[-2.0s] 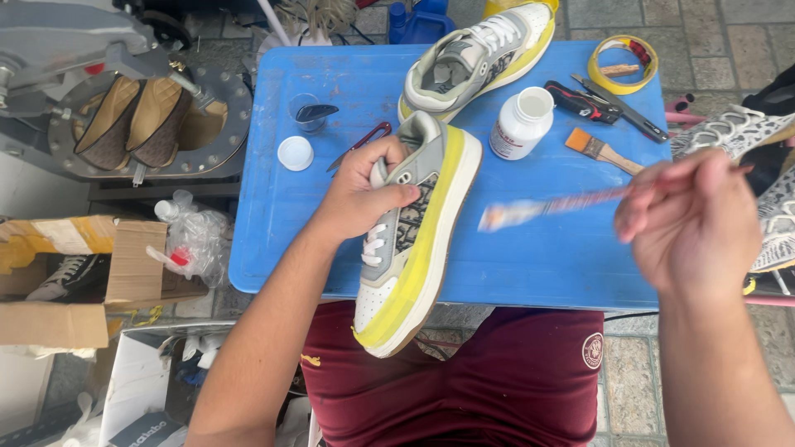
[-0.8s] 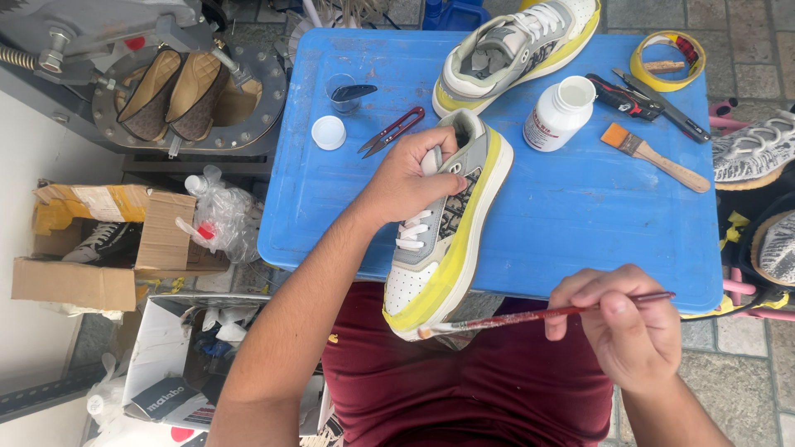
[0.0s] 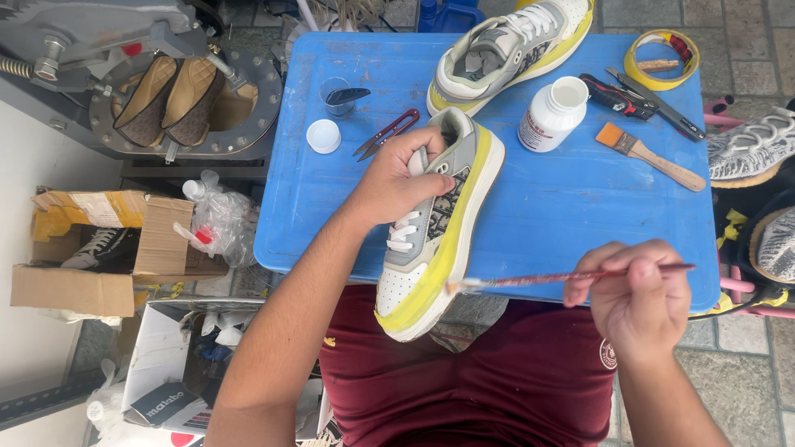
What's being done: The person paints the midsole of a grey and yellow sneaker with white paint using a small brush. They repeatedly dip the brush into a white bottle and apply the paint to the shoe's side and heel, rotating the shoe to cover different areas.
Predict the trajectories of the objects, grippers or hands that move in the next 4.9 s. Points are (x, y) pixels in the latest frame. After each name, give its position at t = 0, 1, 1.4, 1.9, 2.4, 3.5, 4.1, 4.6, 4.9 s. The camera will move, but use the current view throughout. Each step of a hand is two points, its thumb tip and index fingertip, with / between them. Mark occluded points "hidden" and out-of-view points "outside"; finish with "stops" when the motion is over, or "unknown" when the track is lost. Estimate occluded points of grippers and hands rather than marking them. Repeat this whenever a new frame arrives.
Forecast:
grey and white sneaker with yellow tape: (439, 225) (439, 225) (439, 224) (434, 230) (417, 242) (425, 246) (420, 218) (415, 225) (416, 228)
thin red-handled paintbrush: (570, 277) (571, 273) (567, 277) (602, 229) (680, 64) (708, 66) (666, 159) (529, 262) (560, 246)
left hand: (452, 184)/(429, 173) (444, 187)/(422, 175) (443, 187)/(421, 172) (442, 197)/(417, 182) (445, 242)/(435, 220) (460, 256)/(464, 228) (437, 194)/(415, 178) (438, 197)/(414, 185) (438, 202)/(414, 190)
right hand: (646, 265)/(614, 271) (659, 262)/(621, 268) (650, 262)/(617, 268) (701, 220)/(662, 232) (709, 36)/(710, 65) (764, 45)/(737, 75) (771, 164)/(721, 185) (604, 234)/(572, 252) (637, 225)/(602, 245)

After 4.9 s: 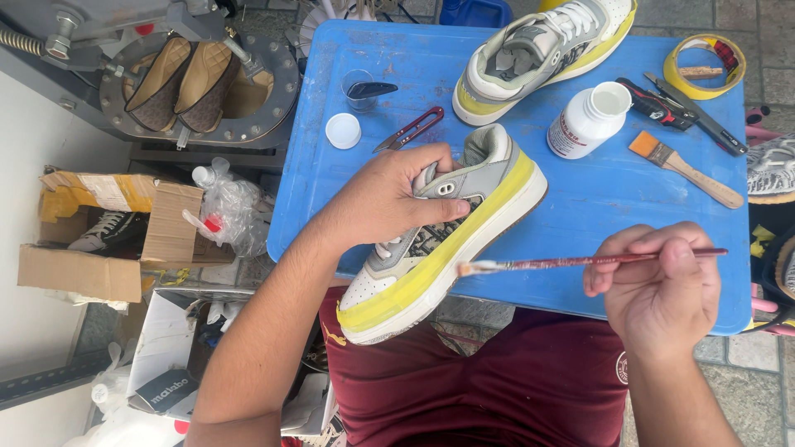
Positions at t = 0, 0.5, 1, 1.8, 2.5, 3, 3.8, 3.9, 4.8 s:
grey and white sneaker with yellow tape: (441, 236) (441, 239) (444, 240) (447, 234) (432, 243) (433, 238) (424, 230) (424, 230) (443, 239)
thin red-handled paintbrush: (593, 261) (590, 274) (583, 273) (604, 260) (769, 143) (664, 87) (763, 95) (759, 103) (624, 255)
left hand: (467, 210)/(441, 195) (469, 216)/(444, 199) (470, 217)/(443, 200) (470, 208)/(445, 193) (464, 231)/(454, 206) (466, 228)/(462, 201) (455, 213)/(455, 185) (453, 210)/(453, 184) (468, 214)/(472, 185)
right hand: (681, 245)/(640, 263) (682, 261)/(642, 276) (670, 268)/(634, 269) (686, 263)/(647, 265) outside (678, 54)/(684, 89) outside outside (716, 259)/(668, 264)

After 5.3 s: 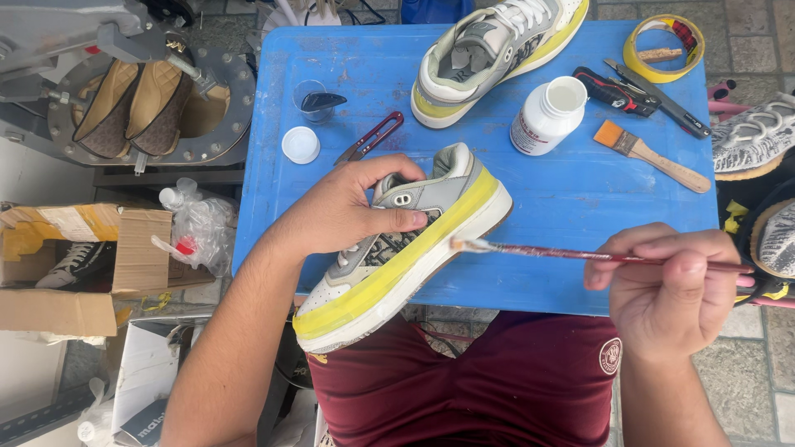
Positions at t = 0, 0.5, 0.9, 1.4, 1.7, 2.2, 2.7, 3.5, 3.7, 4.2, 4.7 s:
grey and white sneaker with yellow tape: (402, 250) (405, 249) (404, 248) (403, 246) (402, 244) (404, 245) (391, 244) (385, 239) (382, 237) (399, 235) (408, 248)
thin red-handled paintbrush: (601, 256) (558, 282) (604, 250) (618, 250) (612, 256) (614, 239) (709, 84) (649, 74) (693, 81) (692, 132) (644, 247)
left hand: (424, 225)/(427, 193) (426, 220)/(428, 192) (427, 223)/(429, 194) (427, 222)/(429, 195) (425, 219)/(427, 193) (426, 221)/(428, 194) (421, 226)/(421, 193) (412, 221)/(413, 177) (410, 214)/(411, 176) (419, 203)/(420, 172) (429, 219)/(433, 187)
right hand: (691, 259)/(652, 252) (649, 282)/(615, 276) (692, 253)/(660, 248) (708, 257)/(674, 248) (702, 260)/(667, 250) (698, 246)/(667, 242) (784, 84)/(742, 105) (668, 36)/(667, 73) outside/(746, 96) outside/(739, 160) (743, 254)/(698, 246)

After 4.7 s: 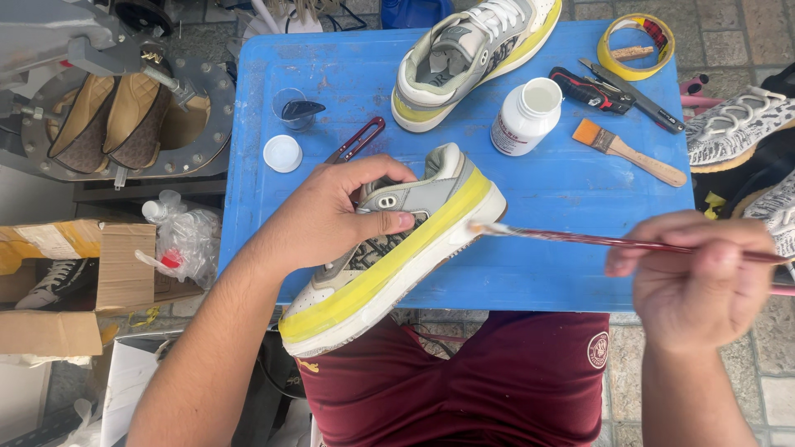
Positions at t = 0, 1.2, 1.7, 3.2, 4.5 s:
grey and white sneaker with yellow tape: (393, 252) (388, 250) (382, 245) (384, 246) (368, 246)
thin red-handled paintbrush: (627, 243) (620, 264) (603, 246) (622, 223) (580, 77)
left hand: (413, 222)/(417, 190) (406, 228)/(414, 199) (402, 219)/(409, 193) (400, 229)/(412, 195) (396, 264)/(419, 239)
right hand: (724, 248)/(680, 241) (712, 277)/(679, 259) (683, 255)/(653, 248) (715, 231)/(674, 236) (585, 55)/(597, 79)

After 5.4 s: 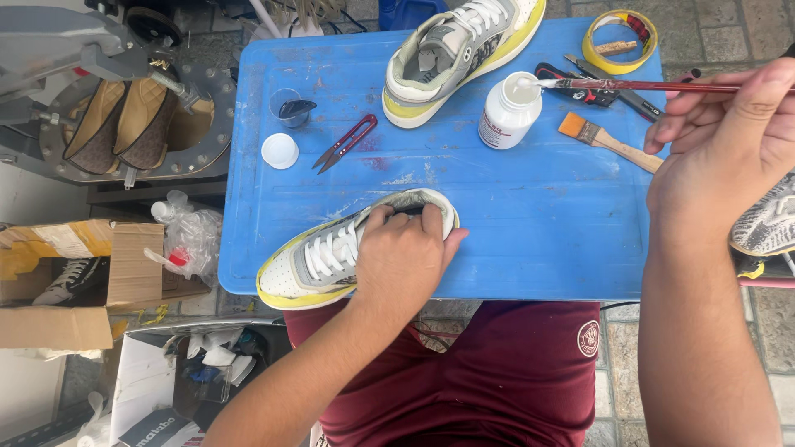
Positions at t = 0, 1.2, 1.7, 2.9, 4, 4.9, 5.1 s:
grey and white sneaker with yellow tape: (358, 251) (339, 265) (337, 268) (331, 263) (344, 275) (342, 286) (367, 285)
thin red-handled paintbrush: (656, 86) (562, 259) (584, 245) (554, 261) (562, 81) (605, 66) (657, 70)
left hand: (465, 237)/(431, 232) (412, 256)/(372, 246) (413, 260)/(377, 242) (401, 249)/(358, 246) (430, 325)/(419, 307) (442, 325)/(418, 330) (426, 367)/(407, 352)
right hand: (775, 99)/(709, 115) (672, 253)/(625, 263) (685, 247)/(639, 258) (653, 257)/(616, 261) (577, 48)/(590, 73) (641, 26)/(632, 62) (740, 41)/(717, 65)

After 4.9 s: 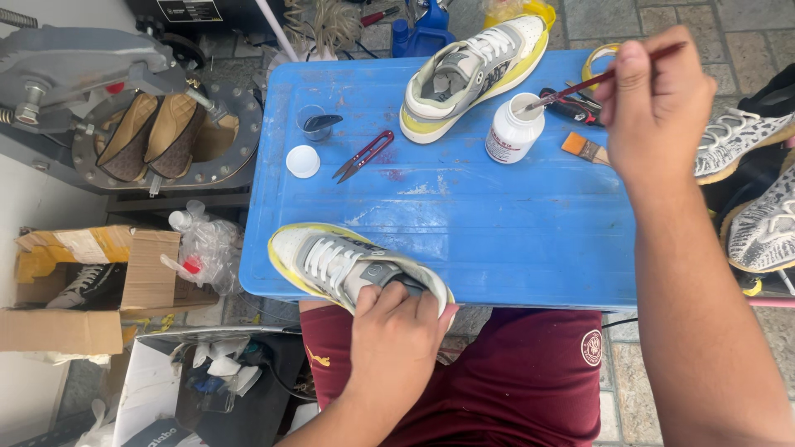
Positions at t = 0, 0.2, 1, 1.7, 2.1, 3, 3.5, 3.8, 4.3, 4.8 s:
grey and white sneaker with yellow tape: (360, 272) (385, 268) (366, 256) (439, 243) (447, 243) (453, 238) (453, 234) (451, 235) (393, 274) (368, 269)
thin red-handled paintbrush: (601, 78) (646, 82) (585, 224) (614, 278) (617, 277) (634, 290) (634, 284) (641, 278) (575, 289) (524, 294)
left hand: (453, 311)/(430, 315) (439, 346)/(421, 331) (370, 321)/(353, 297) (485, 282)/(461, 263) (494, 278)/(460, 276) (496, 260)/(463, 260) (495, 253)/(472, 242) (491, 253)/(467, 247) (352, 325)/(353, 306) (319, 334)/(329, 306)
right hand: (631, 44)/(624, 75) (715, 57)/(697, 78) (677, 214)/(647, 235) (714, 274)/(675, 285) (714, 274)/(676, 281) (739, 290)/(695, 298) (739, 290)/(695, 294) (758, 293)/(707, 298) (677, 272)/(641, 281) (601, 288)/(571, 280)

